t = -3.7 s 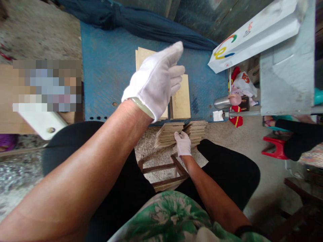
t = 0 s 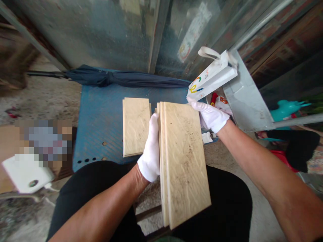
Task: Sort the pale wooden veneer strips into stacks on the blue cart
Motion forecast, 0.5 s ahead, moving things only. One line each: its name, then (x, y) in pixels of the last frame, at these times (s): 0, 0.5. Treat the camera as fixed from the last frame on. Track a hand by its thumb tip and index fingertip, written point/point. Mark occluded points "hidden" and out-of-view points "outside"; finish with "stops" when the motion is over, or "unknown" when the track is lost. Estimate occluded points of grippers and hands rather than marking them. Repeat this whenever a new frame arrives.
bunch of pale wooden strips: (184, 161) (169, 139)
left hand: (155, 118)/(183, 125) (142, 107)/(169, 108)

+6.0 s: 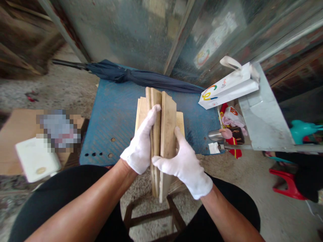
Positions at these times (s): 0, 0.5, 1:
pale wooden strip: hidden (187, 127) (179, 128)

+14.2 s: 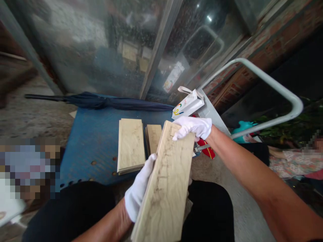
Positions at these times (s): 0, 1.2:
bunch of pale wooden strips: (167, 185) (150, 144)
left hand: (155, 155)/(184, 172) (147, 136)/(152, 134)

